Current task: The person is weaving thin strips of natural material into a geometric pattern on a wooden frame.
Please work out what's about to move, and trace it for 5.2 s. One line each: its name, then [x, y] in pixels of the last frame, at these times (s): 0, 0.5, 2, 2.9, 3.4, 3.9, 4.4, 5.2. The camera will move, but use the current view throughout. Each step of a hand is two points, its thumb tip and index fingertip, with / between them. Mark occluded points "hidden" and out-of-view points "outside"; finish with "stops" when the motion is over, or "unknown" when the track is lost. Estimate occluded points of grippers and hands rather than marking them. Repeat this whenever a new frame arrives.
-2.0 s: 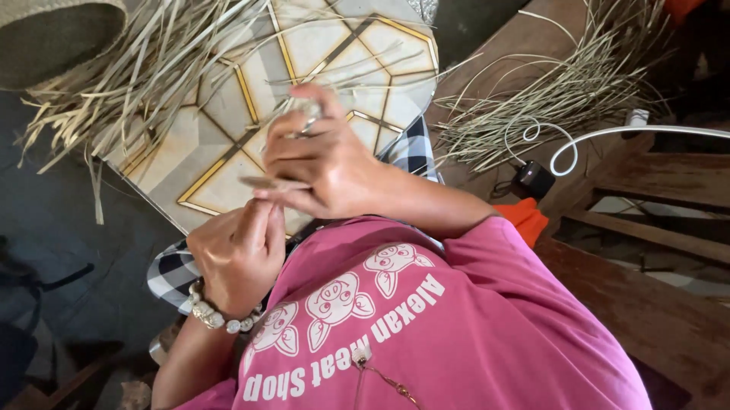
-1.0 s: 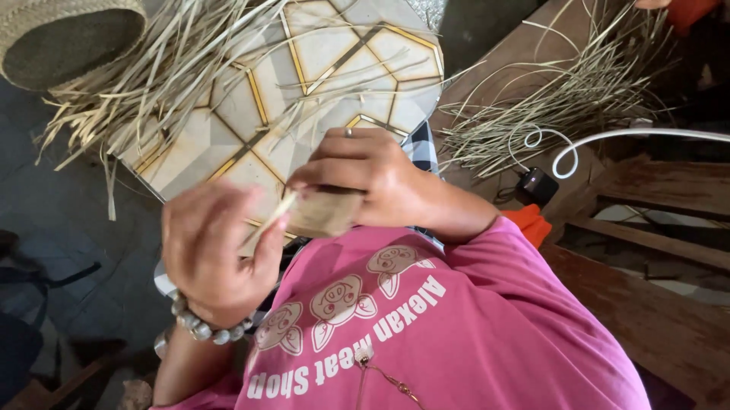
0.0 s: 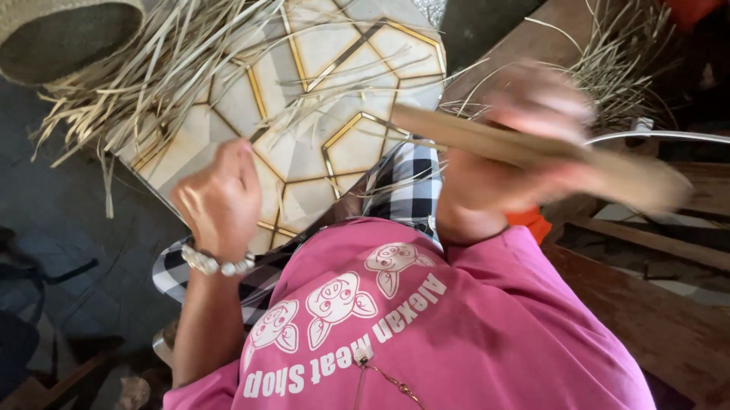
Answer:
flat wooden scraper: [542, 154] [344, 192] [511, 100] [429, 61] [381, 181] [537, 32] [354, 176] [491, 71]
thin dried leaf strip: [314, 102] [324, 194] [285, 129] [354, 164] [332, 161] [390, 159] [330, 190] [359, 200]
left hand: [245, 144]/[250, 145] [309, 208]/[316, 206] [258, 190]/[266, 187] [312, 231]/[323, 231] [323, 167]/[336, 173] [291, 232]/[302, 235] [326, 188]/[332, 190] [281, 280]/[286, 285]
right hand: [555, 172]/[479, 123] [313, 181]/[318, 169] [570, 144]/[573, 90] [362, 85]/[377, 87] [359, 190]/[334, 153] [543, 8]/[551, 6] [324, 186]/[330, 177] [490, 52]/[473, 62]

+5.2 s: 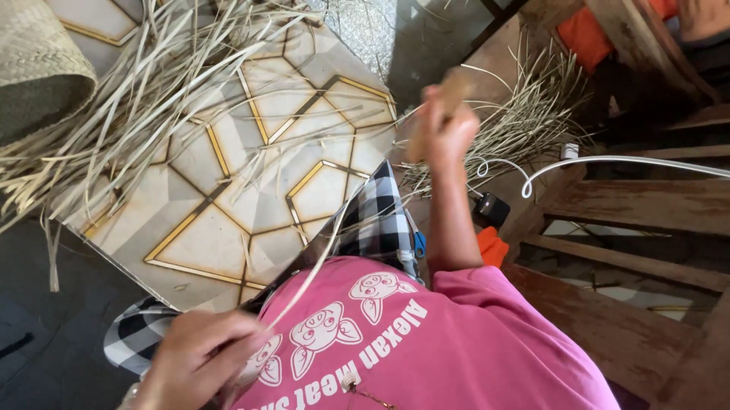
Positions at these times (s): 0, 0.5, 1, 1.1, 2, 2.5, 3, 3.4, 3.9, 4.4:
flat wooden scraper: [439, 114] [380, 250] [485, 85] [494, 73] [429, 120] [482, 107] [442, 134] [385, 129] [345, 114] [350, 102]
thin dried leaf strip: [331, 239] [330, 240] [393, 153] [390, 137] [341, 187] [195, 219] [172, 182] [155, 154] [135, 121] [135, 121]
left hand: [258, 331]/[264, 335] [325, 253]/[337, 265] [306, 250]/[319, 260] [279, 242]/[294, 247] [287, 239]/[290, 245] [173, 261]/[173, 295] [96, 134]/[131, 151] [85, 189]/[23, 159] [190, 279]/[189, 273] [220, 286]/[193, 247]
right hand: [436, 98]/[423, 106] [371, 277]/[337, 242] [487, 67]/[501, 60] [497, 52]/[485, 55] [413, 112]/[411, 134] [479, 83]/[458, 105] [433, 115]/[422, 140] [374, 129]/[369, 123] [324, 121]/[328, 112] [354, 111]/[353, 108]

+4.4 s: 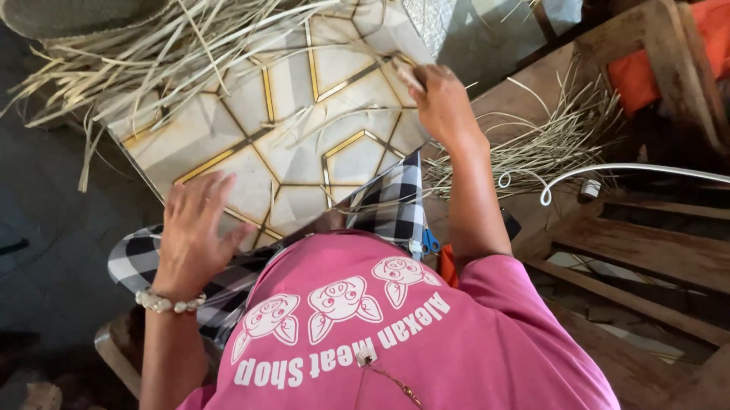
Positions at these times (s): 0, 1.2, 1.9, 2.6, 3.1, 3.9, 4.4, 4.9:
flat wooden scraper: [411, 80] [424, 118] [437, 132] [470, 128] [488, 113] [502, 101] [495, 95] [492, 135]
thin dried leaf strip: hidden hidden [403, 109] [447, 98] [471, 71] [501, 73] [498, 63] [487, 96]
small leaf scraps: [308, 116] [308, 116] [308, 116] [357, 106] [376, 110] [376, 110] [403, 129] hidden
left hand: [251, 222]/[233, 178] [225, 204]/[217, 181] [275, 231]/[230, 185] [371, 174]/[363, 105] [343, 98]/[352, 86] [324, 106]/[324, 43] [413, 147]/[430, 106] unknown
right hand: [413, 90]/[412, 86] [418, 122]/[419, 122] [423, 132]/[429, 137] [457, 124]/[456, 125] [472, 109]/[473, 106] [483, 103]/[481, 107] [478, 99]/[476, 101] [475, 137]/[473, 140]

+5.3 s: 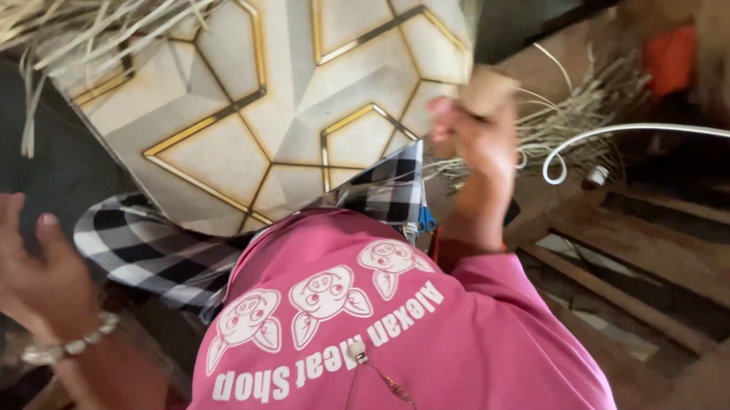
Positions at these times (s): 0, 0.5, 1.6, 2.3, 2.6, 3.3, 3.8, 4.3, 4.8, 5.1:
flat wooden scraper: [473, 108] [377, 95] hidden hidden [249, 190] [229, 171] [289, 176] [244, 193] outside [286, 157]
thin dried leaf strip: [470, 40] [320, 113] [257, 101] [212, 183] [225, 225] [220, 206] [256, 193] [223, 194] [297, 108] [253, 169]
left hand: [51, 214]/[37, 192] [296, 154]/[313, 156] [194, 220]/[222, 221] [179, 237]/[204, 245] [196, 223]/[206, 229] [218, 218]/[233, 214] [232, 221]/[243, 192] [237, 189]/[236, 190] [168, 225]/[181, 214] [247, 196]/[251, 181]
right hand: [447, 106]/[446, 105] [347, 84]/[340, 89] outside [310, 60]/[299, 59] [263, 128]/[268, 125] [215, 176]/[209, 178] [304, 182]/[295, 171] [223, 211]/[242, 173] outside [234, 152]/[283, 179]

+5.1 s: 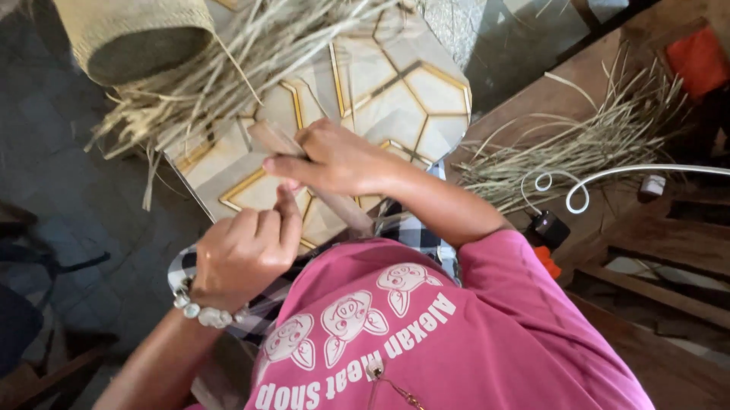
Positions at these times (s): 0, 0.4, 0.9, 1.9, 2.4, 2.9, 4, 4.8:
flat wooden scraper: [310, 173] [335, 120] [423, 62] [408, 70] [340, 149] [431, 68] [407, 133] [456, 141]
thin dried leaf strip: [285, 182] [288, 155] [303, 50] hidden hidden hidden hidden hidden
thin dried leaf strip: hidden hidden hidden [337, 125] [295, 154] [208, 82] hidden hidden
narrow dried leaf strip: [304, 114] [304, 114] [304, 114] [304, 114] [304, 114] [304, 114] [304, 114] [458, 115]
narrow dried leaf strip: [349, 114] [349, 114] [349, 114] [349, 114] [349, 114] [349, 114] [326, 149] [357, 139]
left hand: [281, 199]/[284, 190] [257, 211]/[260, 193] [248, 120]/[243, 137] [282, 180]/[297, 188] [266, 178]/[274, 169] [167, 137]/[178, 128] [324, 120]/[331, 111] [358, 135]/[353, 138]
right hand: [271, 170]/[310, 193] [310, 102]/[354, 128] [418, 31]/[413, 40] [380, 59]/[383, 80] [308, 130]/[301, 129] [438, 88]/[451, 73] [408, 147]/[408, 154] [432, 126]/[433, 135]

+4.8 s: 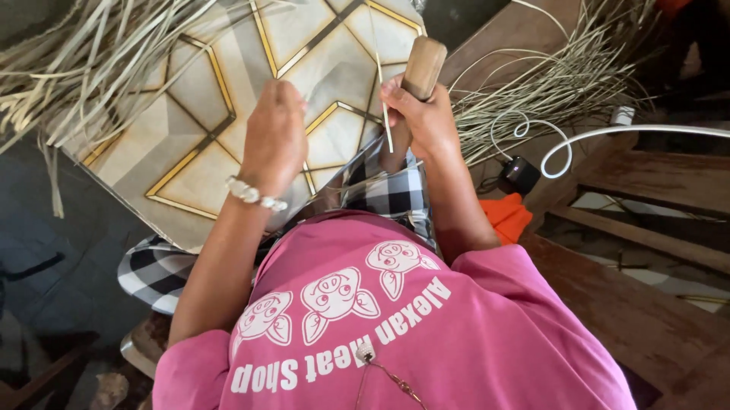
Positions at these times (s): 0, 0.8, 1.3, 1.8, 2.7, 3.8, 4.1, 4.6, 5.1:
flat wooden scraper: [412, 100] [358, 129] [357, 133] [476, 63] [398, 195] [342, 151] [265, 208] [304, 134] [255, 29]
narrow dried leaf strip: [382, 91] [330, 97] [332, 117] hidden hidden hidden hidden hidden hidden
narrow dried leaf strip: [299, 108] [312, 122] [328, 126] hidden hidden hidden hidden hidden hidden
thin dried leaf strip: hidden hidden hidden hidden hidden [191, 30] [204, 104] [190, 118] [229, 79]
left hand: [300, 103]/[295, 107] [312, 125]/[323, 120] [323, 135]/[326, 145] [282, 140]/[281, 121] [369, 200]/[375, 186] [141, 30]/[165, 57] [165, 8]/[191, 21] [173, 45]/[177, 62] [227, 108]/[230, 132]
right hand: [383, 85]/[386, 96] [321, 131]/[328, 125] [332, 128]/[336, 131] [463, 95]/[484, 78] [399, 188]/[398, 180] [326, 156]/[324, 147] [237, 230]/[200, 170] [278, 113]/[269, 134] [202, 3]/[213, 9]

